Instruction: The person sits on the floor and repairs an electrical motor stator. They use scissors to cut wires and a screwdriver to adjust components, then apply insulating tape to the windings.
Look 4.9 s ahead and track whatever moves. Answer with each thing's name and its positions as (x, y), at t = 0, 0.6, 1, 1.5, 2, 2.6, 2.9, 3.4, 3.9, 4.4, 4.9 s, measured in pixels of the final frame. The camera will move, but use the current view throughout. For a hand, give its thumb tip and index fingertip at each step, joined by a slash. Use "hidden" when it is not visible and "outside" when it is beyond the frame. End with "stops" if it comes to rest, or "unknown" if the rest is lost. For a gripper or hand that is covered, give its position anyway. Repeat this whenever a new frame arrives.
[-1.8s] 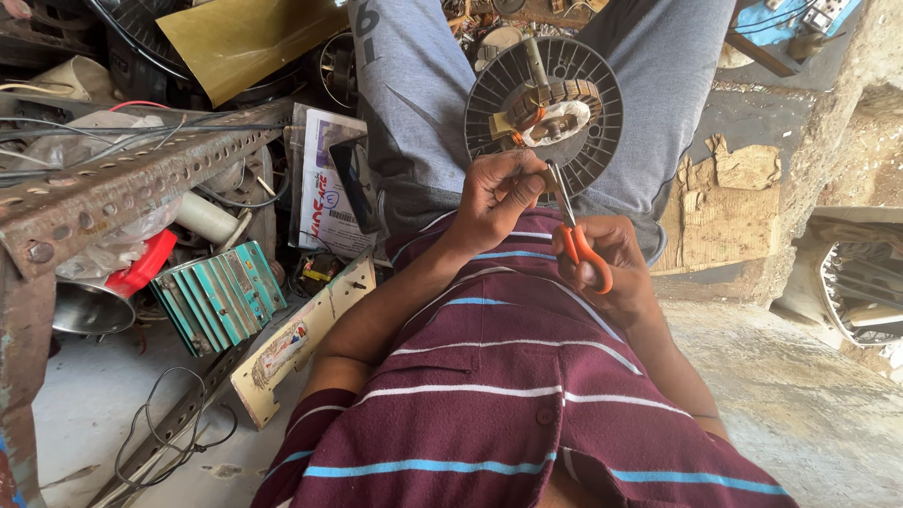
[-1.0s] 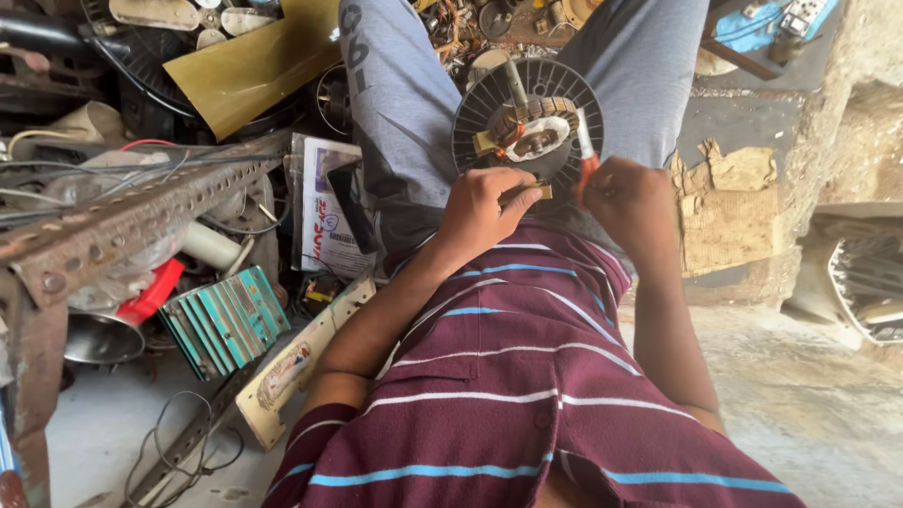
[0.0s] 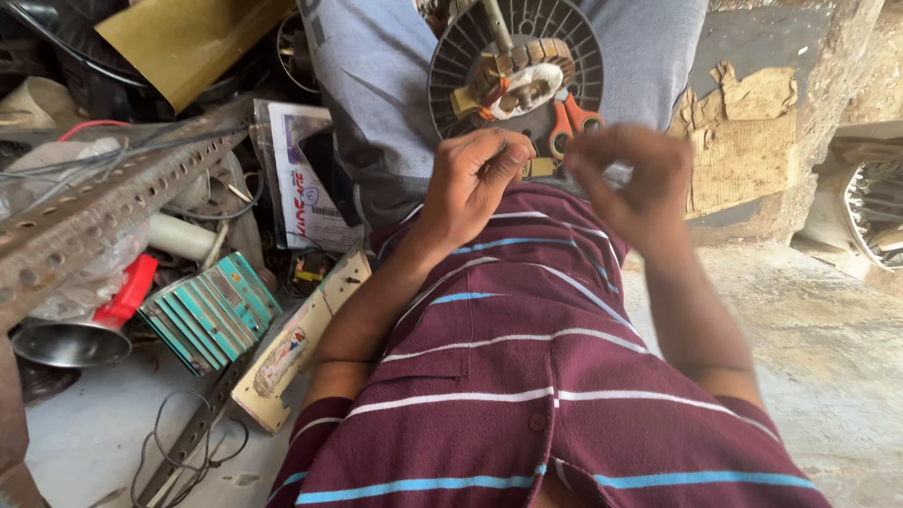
small yellow insulation strip: (528, 165) (539, 164) (550, 166) (526, 172) (532, 158) (551, 161) (544, 164) (563, 162) (565, 172) (606, 153) (611, 153)
left hand: (527, 146)/(531, 151) (549, 175)/(540, 154) (552, 173)/(540, 166) (545, 176)/(526, 164) (539, 169)/(522, 150) (539, 166)/(522, 185) (547, 178)/(527, 200) (554, 177)/(540, 190) (563, 186)/(559, 180) (493, 117)/(441, 57) (503, 81)/(457, 17)
right hand: (569, 154)/(571, 149) (553, 162)/(553, 163) (576, 154)/(570, 165) (554, 174)/(556, 181) (576, 150)/(574, 161) (572, 166)/(583, 161) (533, 182)/(550, 156) (572, 172)/(583, 144) (579, 168)/(585, 148) (616, 145)/(627, 137) (611, 151)/(619, 142)

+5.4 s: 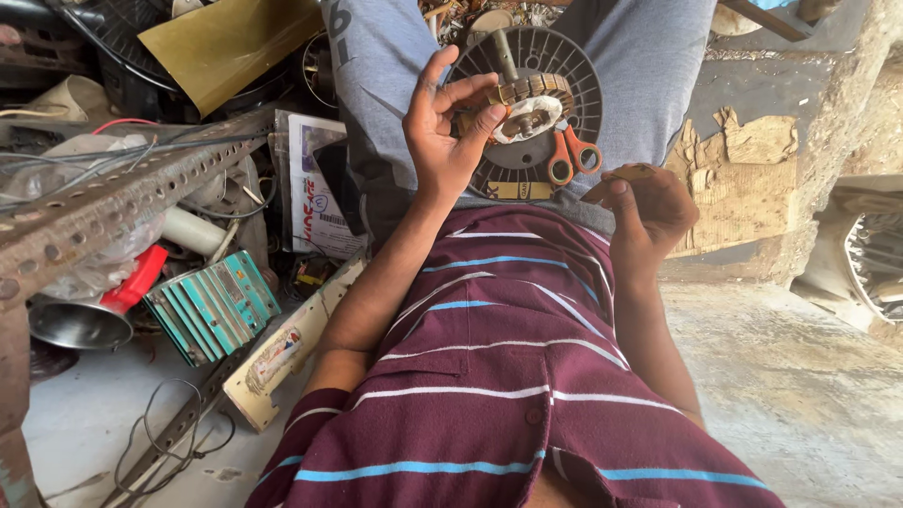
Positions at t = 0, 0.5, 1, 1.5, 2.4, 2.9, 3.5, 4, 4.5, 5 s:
small yellow insulation strip: (615, 181) (615, 177) (575, 206) (568, 196) (561, 191) (564, 200) (558, 211) (549, 224) stops
left hand: (498, 110)/(453, 53) (478, 121)/(483, 97) (559, 220)/(563, 212) (555, 215)/(551, 187) (556, 220)/(559, 195) (558, 224)/(556, 209) (546, 224)/(544, 218) (547, 236)/(541, 229) (546, 240)/(539, 228) (546, 241)/(534, 227)
right hand: (617, 177)/(624, 172) (612, 177)/(629, 166) (561, 226)/(568, 230) (575, 213)/(582, 190) (565, 206)/(578, 198) (560, 212)/(591, 199) (554, 228)/(569, 191) (560, 227)/(568, 217) (556, 226)/(569, 217) (555, 233)/(568, 218)

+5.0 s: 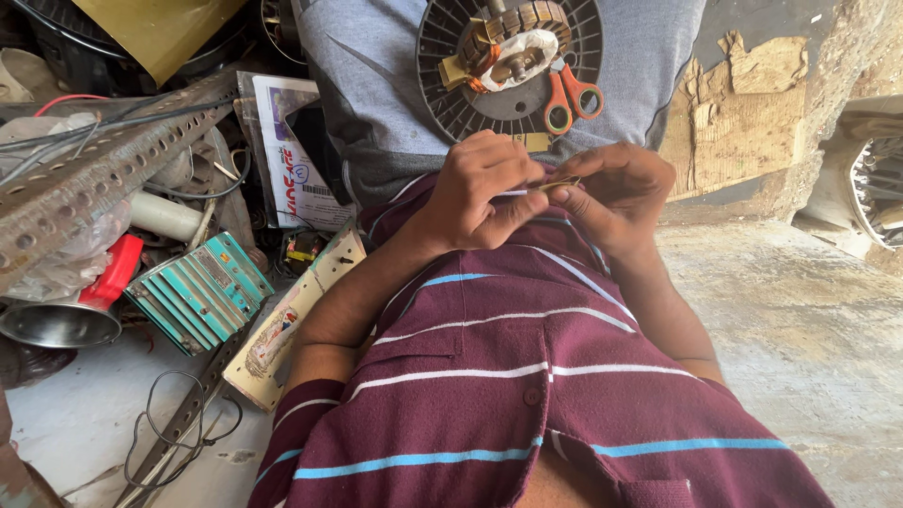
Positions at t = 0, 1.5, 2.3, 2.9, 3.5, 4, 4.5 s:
small yellow insulation strip: (553, 183) (553, 207) (557, 203) (564, 226) (562, 253) (562, 258) (560, 236)
left hand: (549, 201)/(535, 185) (555, 207)/(547, 199) (558, 212)/(544, 201) (554, 239)/(536, 229) (555, 259)/(528, 253) (556, 264)/(532, 255) (557, 241)/(537, 236)
right hand: (557, 190)/(571, 173) (562, 206)/(566, 185) (556, 205)/(565, 195) (576, 220)/(569, 213) (571, 246)/(564, 243) (567, 246)/(567, 245) (564, 237)/(566, 228)

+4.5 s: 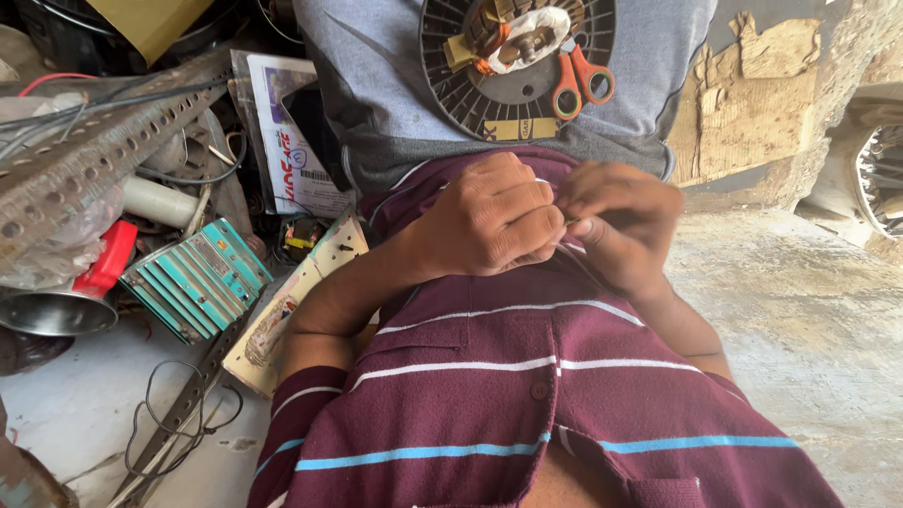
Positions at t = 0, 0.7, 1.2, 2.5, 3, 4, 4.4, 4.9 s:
small yellow insulation strip: (567, 226) (465, 142) (455, 118) (478, 110) (518, 146) (538, 194) (530, 183) (535, 195)
small blue-handled screwdriver: hidden hidden hidden (541, 158) (537, 158) (546, 204) (540, 193) (540, 203)
left hand: (564, 231)/(544, 225) (460, 137)/(453, 145) (446, 121)/(456, 123) (464, 120)/(476, 101) (507, 147)/(505, 152) (522, 203)/(515, 198) (516, 193)/(503, 196) (520, 205)/(507, 204)
right hand: (572, 227)/(573, 217) outside outside (560, 181)/(557, 152) (559, 191)/(549, 160) (568, 220)/(541, 206) (553, 215)/(543, 186) (552, 229)/(547, 202)

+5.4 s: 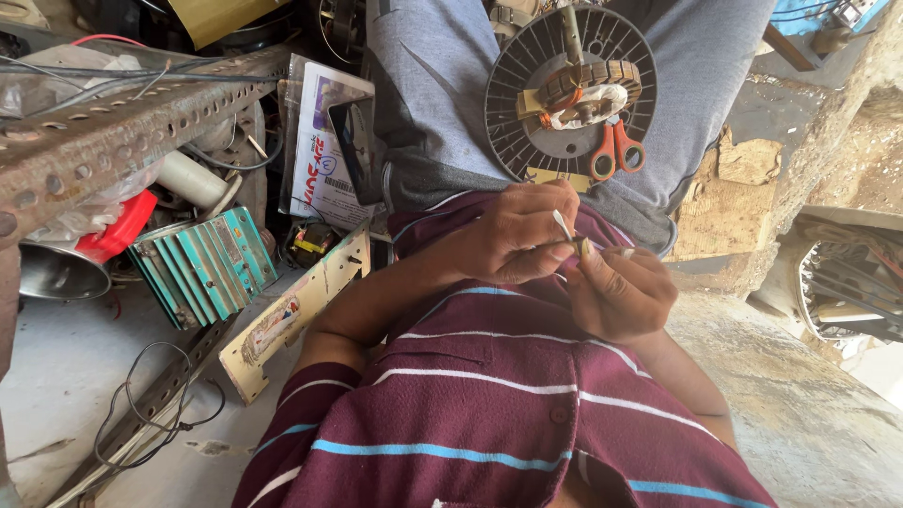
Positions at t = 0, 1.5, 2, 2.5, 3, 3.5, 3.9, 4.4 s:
small yellow insulation strip: (580, 246) (584, 235) (578, 226) (582, 234) (589, 239) (562, 226) (543, 216) (573, 233)
small blue-handled screwdriver: (576, 247) (576, 236) (585, 245) (591, 246) (597, 242) (566, 227) (542, 215) (577, 232)
left hand: (573, 256)/(558, 250) (581, 240)/(569, 232) (580, 239)/(570, 229) (584, 246)/(576, 237) (584, 249)/(594, 224) (555, 235)/(558, 226) (544, 218)/(541, 218) (569, 238)/(569, 229)
right hand: (572, 263)/(584, 249) (584, 256)/(588, 237) (574, 266)/(598, 222) (580, 266)/(605, 229) (589, 266)/(613, 233) (553, 265)/(571, 238) (542, 247)/(560, 219) (573, 258)/(591, 243)

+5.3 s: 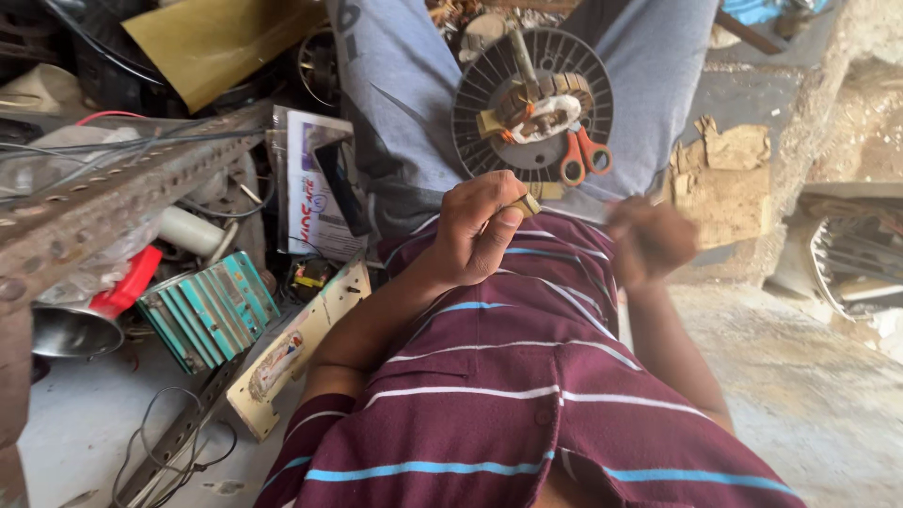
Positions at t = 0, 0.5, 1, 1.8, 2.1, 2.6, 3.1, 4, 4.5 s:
small yellow insulation strip: (525, 206) (553, 235) (583, 335) (582, 350) (582, 351) (579, 348) (569, 328) (559, 240) (551, 217)
small blue-handled screwdriver: (587, 160) (601, 121) hidden hidden hidden hidden hidden (611, 120) (611, 120)
left hand: (525, 214)/(523, 211) (558, 237)/(529, 239) (565, 321)/(550, 322) (566, 322)/(540, 334) (562, 319)/(539, 335) (560, 316)/(539, 335) (559, 307)/(530, 319) (554, 245)/(540, 245) (541, 221)/(531, 226)
right hand: (625, 204)/(621, 204) (602, 146)/(600, 134) (592, 333)/(580, 317) (586, 350)/(576, 338) (586, 349)/(577, 339) (582, 343)/(577, 340) (580, 331)/(568, 317) (566, 248)/(572, 234) (542, 231)/(567, 221)

